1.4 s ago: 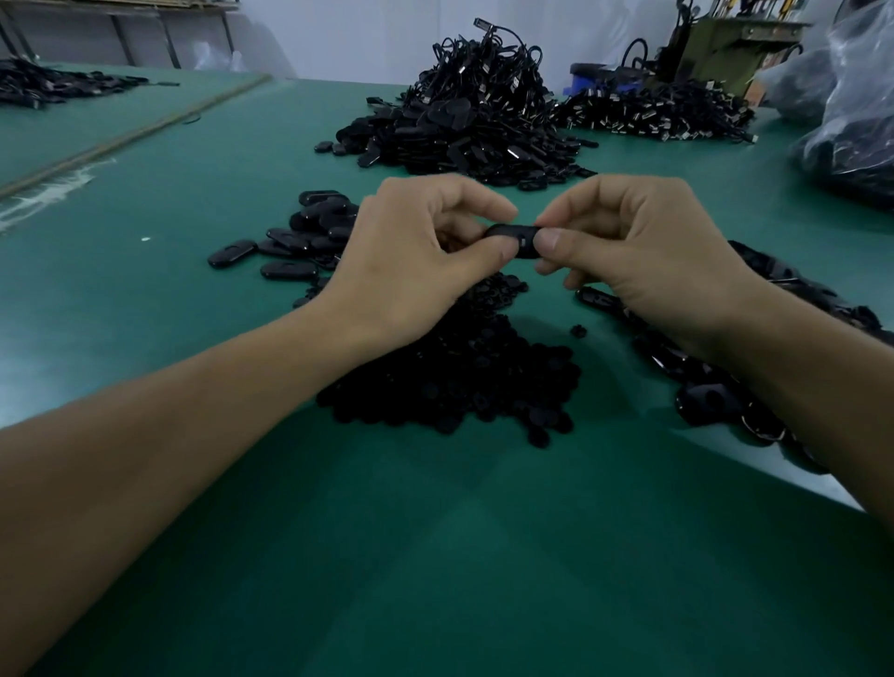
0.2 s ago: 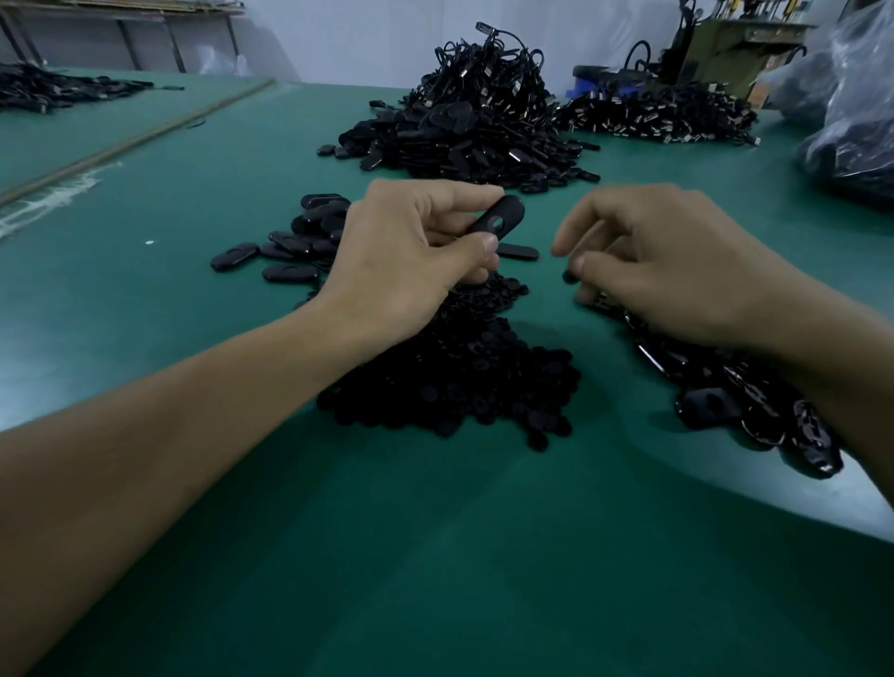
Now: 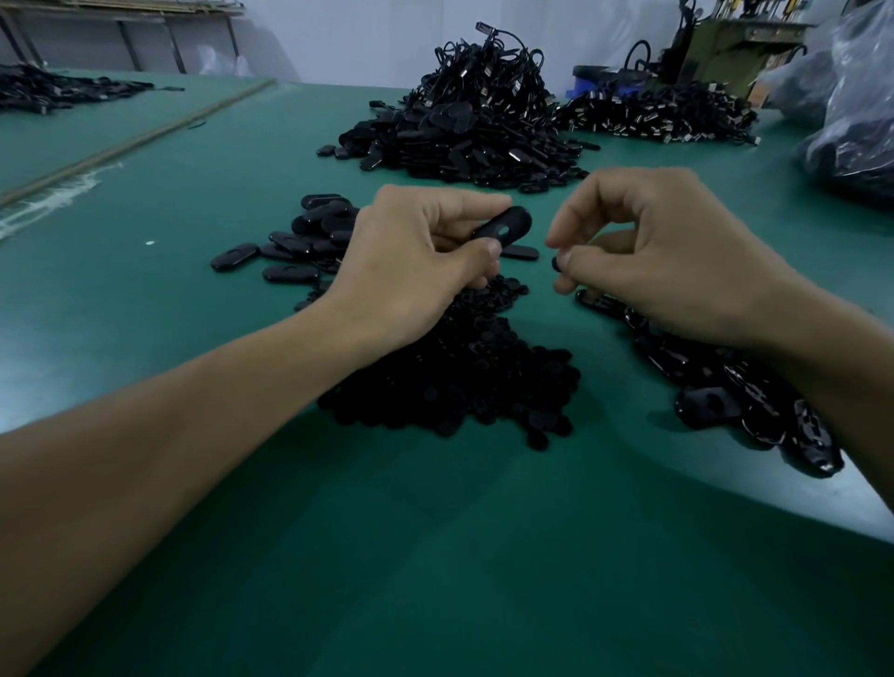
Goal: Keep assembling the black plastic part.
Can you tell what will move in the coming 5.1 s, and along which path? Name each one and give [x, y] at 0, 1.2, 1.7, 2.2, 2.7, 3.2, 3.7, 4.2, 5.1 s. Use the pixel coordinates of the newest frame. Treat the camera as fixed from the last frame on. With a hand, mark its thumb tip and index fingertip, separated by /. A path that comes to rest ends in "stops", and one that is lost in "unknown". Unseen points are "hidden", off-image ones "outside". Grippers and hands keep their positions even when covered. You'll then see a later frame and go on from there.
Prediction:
black oval plastic shell: [501, 229] [524, 247] [499, 236] [519, 235] [515, 238] [515, 245] [513, 246] [518, 246] [358, 217]
small round black button: [557, 262] [543, 243] [544, 233] [533, 228] hidden hidden hidden hidden hidden
left hand: [489, 248]/[496, 198] [515, 262]/[525, 230] [486, 250]/[490, 224] [507, 251]/[514, 228] [516, 260]/[522, 232] [512, 256]/[525, 238] [513, 253]/[518, 241] [514, 254]/[513, 241] [353, 210]/[354, 197]
right hand: [556, 260]/[552, 247] [538, 251]/[560, 221] [548, 231]/[522, 230] [537, 230]/[537, 227] [532, 240]/[535, 232] [523, 251]/[545, 240] [531, 244]/[519, 225] [529, 249]/[535, 246] [580, 293]/[574, 289]

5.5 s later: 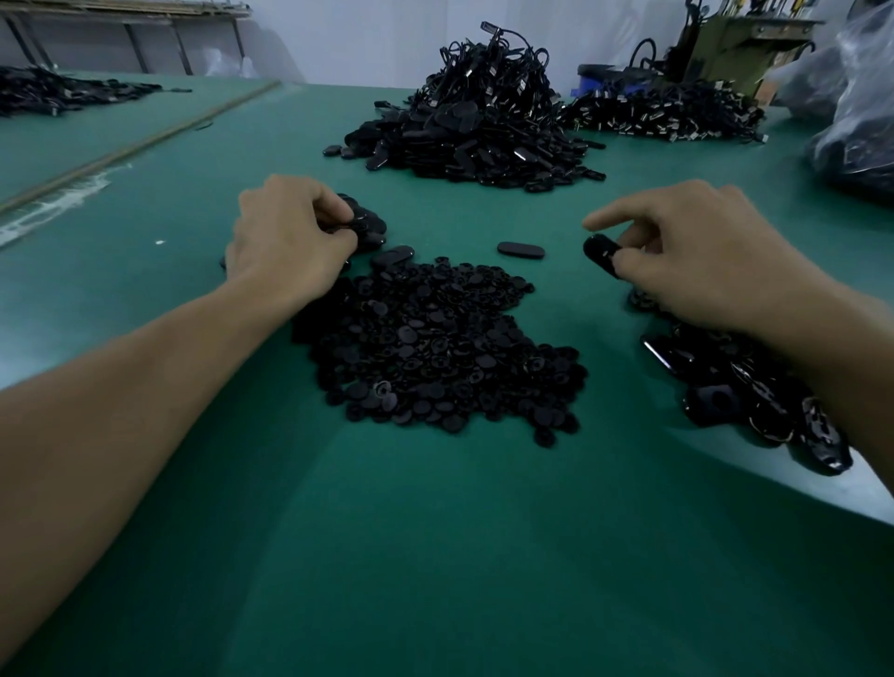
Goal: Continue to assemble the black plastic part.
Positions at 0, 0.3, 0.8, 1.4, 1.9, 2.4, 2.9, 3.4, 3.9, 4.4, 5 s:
black oval plastic shell: [606, 255] [555, 249] [533, 232] [509, 250] [482, 237] [487, 235] [498, 233] [519, 236] [522, 238] [512, 242] [509, 243]
small round black button: hidden hidden hidden [527, 288] [523, 291] [541, 245] [530, 235] hidden hidden hidden hidden
left hand: [348, 226]/[356, 215] [469, 217]/[470, 216] [521, 253]/[520, 242] [498, 224]/[497, 235] [467, 222]/[473, 218] [477, 232]/[480, 222] [482, 237]/[485, 216] [503, 245]/[509, 222] [510, 246]/[519, 221] [514, 251]/[524, 219] [513, 249]/[516, 221]
right hand: [623, 249]/[581, 225] [558, 236]/[566, 231] [551, 216]/[552, 221] [544, 267]/[525, 254] [518, 289]/[516, 290] [554, 227]/[548, 245] [529, 238]/[523, 228] [535, 229]/[567, 207] [536, 235]/[583, 212] [532, 252]/[559, 239] [529, 241]/[513, 219]

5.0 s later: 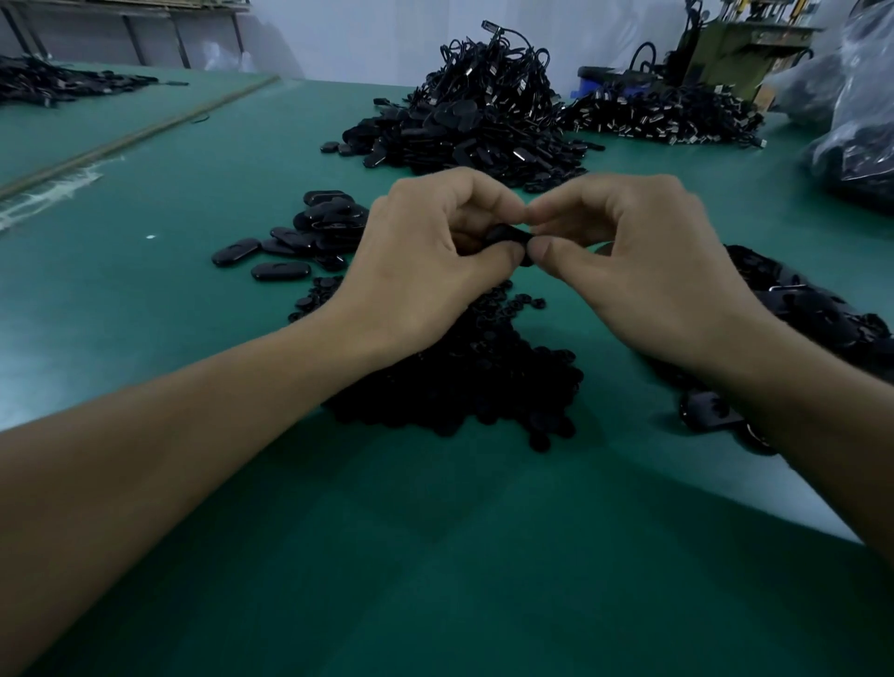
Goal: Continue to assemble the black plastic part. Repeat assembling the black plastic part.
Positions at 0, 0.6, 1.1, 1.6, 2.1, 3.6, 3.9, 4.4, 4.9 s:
black oval plastic shell: [508, 243] [514, 246] [511, 249] [364, 211] [352, 223] hidden hidden hidden hidden
black oval plastic shell: hidden hidden hidden [648, 300] [644, 293] [506, 214] [498, 201] [497, 219] [520, 223]
small round black button: [539, 303] [539, 303] [539, 303] [539, 303] [539, 303] [539, 303] [537, 303] [555, 246] [536, 224]
left hand: [512, 250]/[516, 220] [513, 259]/[513, 234] [516, 252]/[516, 235] [368, 206]/[375, 190] [360, 229]/[356, 226] [512, 231]/[508, 235] [486, 215]/[514, 207] [482, 227]/[494, 222] [507, 230]/[523, 212]
right hand: [528, 242]/[513, 218] [525, 249]/[526, 244] [522, 251]/[525, 244] [656, 257]/[627, 274] [640, 288]/[619, 281] [536, 245]/[527, 250] [528, 300]/[535, 302] [554, 230]/[549, 238] [533, 230]/[536, 225]

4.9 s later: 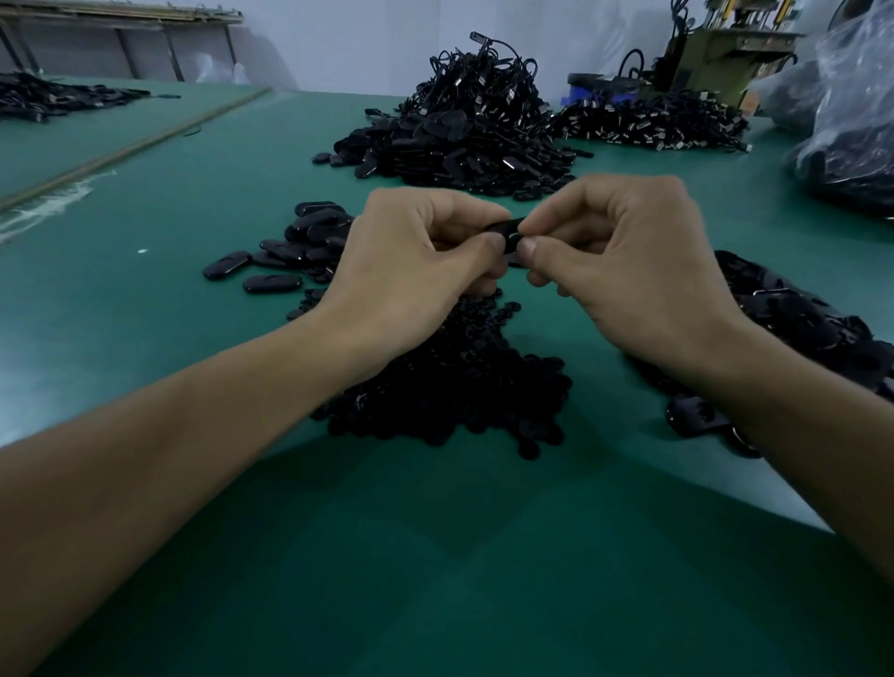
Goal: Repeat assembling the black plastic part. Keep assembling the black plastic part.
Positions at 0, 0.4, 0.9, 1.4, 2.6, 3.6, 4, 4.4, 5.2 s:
black oval plastic shell: [506, 235] [504, 238] [505, 241] [498, 247] [501, 254] [344, 233] hidden hidden hidden
black oval plastic shell: hidden hidden hidden hidden hidden [632, 300] [618, 282] [518, 250] [507, 236]
left hand: [494, 242]/[508, 224] [494, 245]/[511, 223] [498, 253]/[520, 223] [496, 253]/[507, 242] [506, 261]/[496, 253] [347, 221]/[333, 233] [363, 204]/[360, 209] [476, 191]/[480, 240] [482, 241]/[491, 221]
right hand: [519, 241]/[521, 236] [518, 238]/[523, 233] [521, 242]/[523, 229] [509, 252]/[501, 235] [512, 260]/[510, 259] [651, 289]/[650, 291] [626, 268]/[591, 260] [514, 255]/[526, 243] [537, 230]/[534, 214]

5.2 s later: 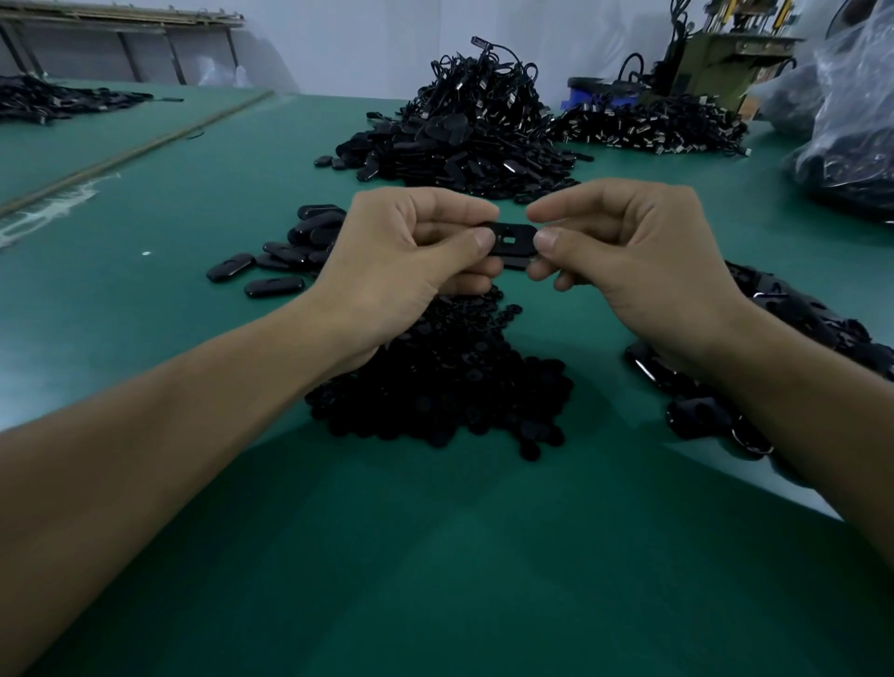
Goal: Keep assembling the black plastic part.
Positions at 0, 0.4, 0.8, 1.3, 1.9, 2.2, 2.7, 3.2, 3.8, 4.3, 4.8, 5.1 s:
black oval plastic shell: [508, 239] [474, 238] [475, 238] [493, 250] [507, 244] [510, 243] [477, 251] [492, 257] [497, 260] [430, 234] [345, 229] [344, 234]
small round black button: [514, 310] [512, 310] [525, 296] [511, 246] hidden hidden hidden hidden hidden hidden hidden hidden
left hand: [483, 243]/[493, 224] [460, 241]/[464, 225] [461, 244]/[465, 225] [484, 258]/[490, 239] [493, 259]/[497, 236] [501, 265]/[506, 238] [485, 256]/[493, 238] [490, 262]/[488, 240] [497, 267]/[495, 252] [425, 237]/[428, 218] [346, 218]/[340, 202] [346, 228]/[330, 213]
right hand: [539, 233]/[535, 217] [515, 306]/[497, 303] [528, 275]/[523, 297] [517, 243]/[500, 234] [526, 247]/[549, 236] [527, 245]/[555, 235] [509, 271]/[494, 253] [506, 264]/[505, 250] [507, 264]/[513, 259] [549, 273]/[554, 270] [622, 291]/[583, 280] [610, 231]/[571, 223]

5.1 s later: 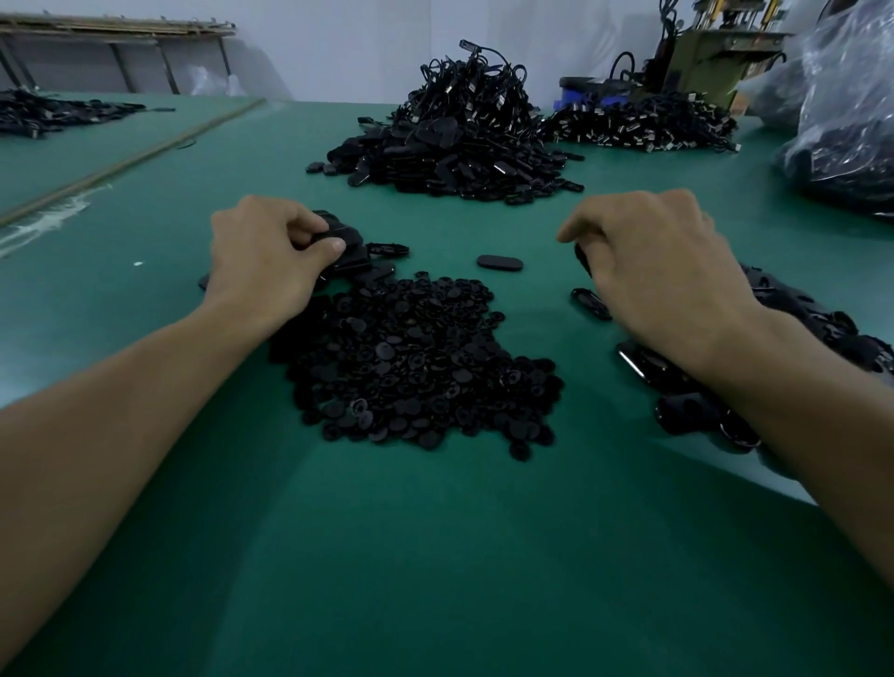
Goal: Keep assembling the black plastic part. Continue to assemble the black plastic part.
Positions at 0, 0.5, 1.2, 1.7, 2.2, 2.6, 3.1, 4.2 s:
black oval plastic shell: [584, 257] [498, 253] [486, 245] [499, 244] [470, 245] [468, 246] [463, 250] [480, 248]
small round black button: hidden hidden hidden hidden hidden [491, 312] [508, 301] [495, 246]
left hand: [337, 234]/[321, 220] [467, 235]/[471, 250] [478, 229]/[476, 202] [492, 262]/[497, 231] [461, 262]/[474, 226] [458, 265]/[465, 231] [451, 267]/[462, 234] [482, 268]/[484, 237]
right hand: [598, 230]/[560, 224] [522, 254]/[509, 234] [503, 262]/[505, 251] [502, 273]/[491, 267] [495, 308]/[491, 309] [488, 306]/[486, 310] [504, 281]/[502, 289] [501, 247]/[494, 238]

